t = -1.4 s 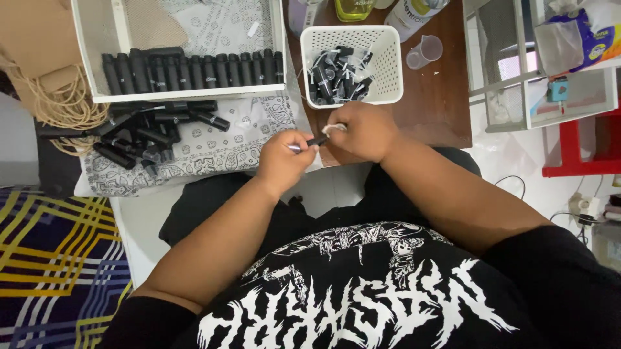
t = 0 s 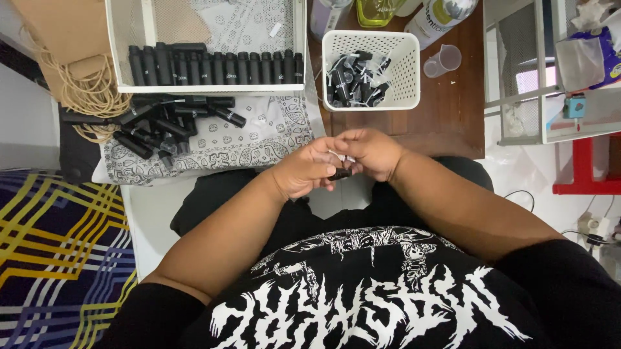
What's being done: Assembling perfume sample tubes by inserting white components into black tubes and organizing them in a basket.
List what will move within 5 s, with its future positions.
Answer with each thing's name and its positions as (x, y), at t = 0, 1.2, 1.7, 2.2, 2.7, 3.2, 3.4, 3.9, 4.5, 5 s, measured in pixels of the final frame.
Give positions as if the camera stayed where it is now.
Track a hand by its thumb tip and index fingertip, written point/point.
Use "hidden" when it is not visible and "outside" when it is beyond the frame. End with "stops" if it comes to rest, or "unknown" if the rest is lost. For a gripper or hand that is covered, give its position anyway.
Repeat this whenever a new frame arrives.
black spray pump with white stem: (340, 172) (386, 80) hidden hidden hidden hidden hidden hidden hidden hidden
crumpled white tissue: hidden hidden (345, 126) (338, 135) (332, 140) (335, 142) (330, 146) (314, 163) (326, 180) (350, 169)
left hand: (339, 172)/(345, 146) (319, 140)/(322, 132) (324, 131)/(321, 126) (324, 132)/(324, 132) (328, 138)/(324, 133) (331, 149)/(325, 138) (328, 153)/(321, 141) (319, 169)/(311, 147) (327, 182)/(314, 159) (358, 176)/(351, 163)
right hand: (339, 141)/(337, 145) (381, 80)/(383, 75) (340, 133)/(348, 119) (334, 143)/(331, 130) (337, 143)/(336, 139) (335, 144)/(334, 138) (330, 152)/(330, 141) (324, 161)/(322, 158) (328, 178)/(328, 174) (353, 168)/(349, 165)

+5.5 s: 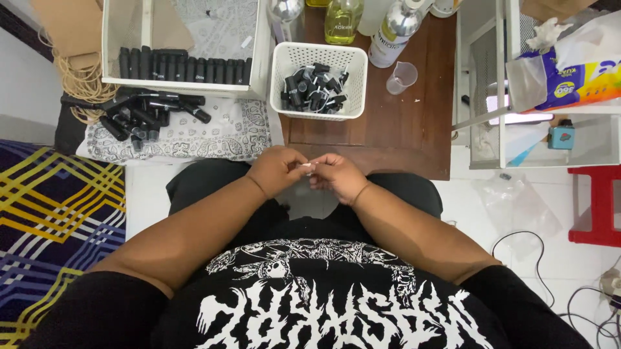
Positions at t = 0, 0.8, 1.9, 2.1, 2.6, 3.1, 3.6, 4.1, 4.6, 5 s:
crumpled white tissue: (309, 168) (320, 152) (321, 156) (320, 159) (318, 159) (313, 186) (274, 237) (276, 237) (265, 247) (261, 243)
black perfume tube: (197, 112) (197, 112) (191, 106) (197, 104) (217, 118) (218, 156) (274, 209) (281, 208) (275, 211) (278, 197)
left hand: (311, 170)/(308, 163) (318, 143)/(312, 142) (211, 114)/(200, 120) (210, 117)/(209, 120) (220, 131)/(221, 119) (213, 166)/(234, 155) (264, 230)/(274, 198) (267, 233)/(281, 199) (255, 213)/(280, 214) (263, 192)/(285, 186)
right hand: (311, 167)/(310, 165) (322, 151)/(322, 150) (324, 154)/(321, 150) (322, 157)/(318, 153) (321, 156)/(320, 152) (311, 192)/(315, 174) (275, 245)/(275, 229) (274, 243)/(275, 234) (266, 248)/(269, 235) (264, 245)/(265, 235)

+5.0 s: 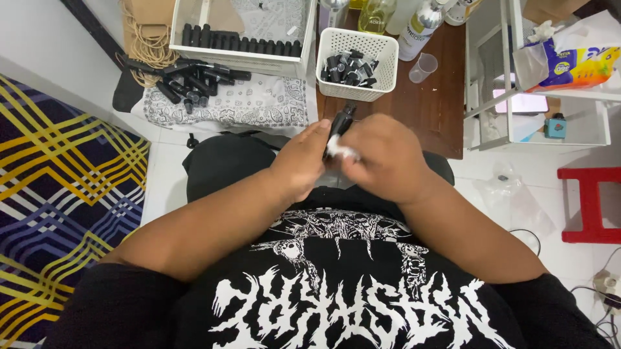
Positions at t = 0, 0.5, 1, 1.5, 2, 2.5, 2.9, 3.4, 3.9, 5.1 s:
crumpled white tissue: (339, 147) (357, 128) (353, 132) (366, 139) (365, 140) (366, 139) (366, 140) (365, 138) (366, 135) (347, 131)
black perfume tube: (340, 130) (342, 131) (335, 124) (214, 54) (220, 33) (213, 26) hidden hidden hidden hidden
black perfume tube: (237, 75) (237, 75) (237, 75) (237, 75) (237, 75) (237, 75) (234, 78) (246, 81) (257, 53) (347, 114)
left hand: (330, 121)/(340, 127) (333, 119)/(341, 133) (331, 111)/(334, 120) (225, 58)/(218, 60) (214, 39)/(204, 41) (213, 27)/(204, 28) (239, 89)/(238, 81) (254, 86)/(250, 81) (249, 49)/(244, 41) (337, 100)/(350, 103)
right hand: (341, 149)/(343, 140) (355, 132)/(357, 123) (354, 133)/(355, 130) (368, 134)/(367, 135) (367, 135)/(365, 137) (368, 134)/(367, 136) (366, 137)/(366, 137) (365, 136)/(365, 135) (366, 132)/(366, 131) (352, 129)/(350, 121)

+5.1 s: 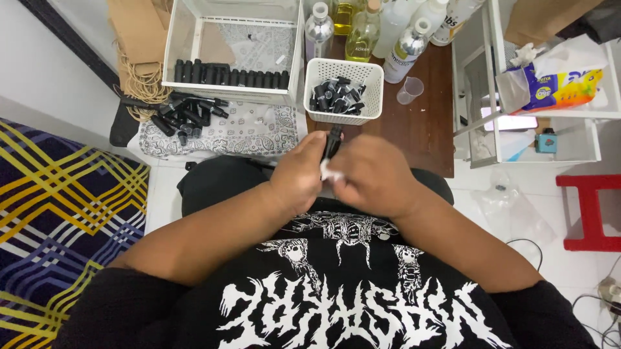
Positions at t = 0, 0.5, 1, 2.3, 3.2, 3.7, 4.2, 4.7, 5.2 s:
crumpled white tissue: (329, 172) (329, 163) (313, 188) (286, 200) (295, 188) (300, 179) (332, 155) (344, 160) (348, 155)
black perfume tube: (332, 147) (323, 173) (310, 177) (285, 186) (289, 187) (293, 179) (294, 152) (213, 57) (212, 59)
left hand: (321, 136)/(334, 136) (313, 142)/(329, 154) (303, 151)/(313, 162) (271, 158)/(288, 173) (282, 156)/(294, 174) (287, 150)/(299, 168) (282, 128)/(298, 144) (221, 68)/(222, 65) (218, 68)/(211, 65)
right hand: (334, 170)/(331, 161) (330, 172)/(330, 163) (316, 194)/(313, 184) (289, 199)/(289, 188) (297, 193)/(295, 182) (301, 185)/(300, 175) (330, 161)/(332, 156) (348, 155)/(348, 156) (349, 151)/(351, 151)

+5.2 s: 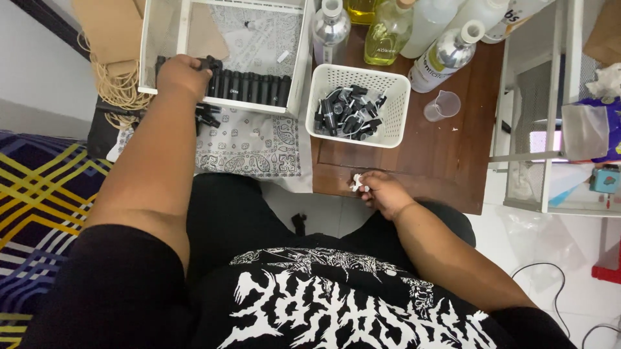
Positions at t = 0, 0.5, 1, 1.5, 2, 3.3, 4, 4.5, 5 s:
crumpled white tissue: (359, 183) (359, 184) (359, 184) (360, 184) (360, 184) (366, 173) (305, 302) (298, 315) (280, 342)
black perfume tube: (202, 64) (190, 66) (176, 64) (174, 66) hidden hidden hidden hidden hidden
black perfume tube: hidden hidden hidden hidden hidden (242, 175) (303, 293) (295, 311) (273, 335)
left hand: (209, 75)/(200, 70) (207, 81)/(188, 82) (211, 86)/(173, 70) (207, 85)/(162, 76) (161, 104)/(163, 110) (238, 150)/(254, 151) (298, 252)/(319, 242) (291, 261)/(308, 259) (269, 289)/(296, 260)
right hand: (360, 178)/(363, 179) (361, 178)/(362, 178) (362, 179)/(363, 179) (363, 179)/(363, 180) (360, 179)/(361, 178) (368, 173)/(373, 167) (314, 314)/(324, 314) (305, 328)/(305, 318) outside/(289, 334)

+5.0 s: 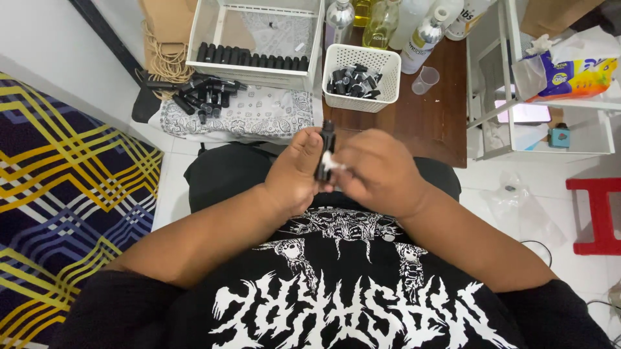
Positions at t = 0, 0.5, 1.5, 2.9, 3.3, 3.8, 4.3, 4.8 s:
crumpled white tissue: (329, 162) (322, 167) (323, 169) (329, 160) (327, 159) (345, 134) (363, 144) (365, 140)
black perfume tube: (325, 152) (323, 152) (323, 149) (325, 148) (324, 144) (319, 126) (263, 61) (238, 51)
left hand: (318, 132)/(330, 137) (314, 132)/(329, 130) (316, 130)/(326, 134) (319, 123)/(332, 137) (319, 122)/(330, 135) (314, 102)/(325, 117) (271, 58)/(263, 56) (245, 61)/(237, 57)
right hand: (336, 167)/(335, 156) (330, 169)/(330, 160) (330, 168)/(328, 161) (333, 160)/(332, 153) (331, 157)/(330, 151) (346, 137)/(345, 134) (364, 138)/(363, 141) (365, 137)/(365, 139)

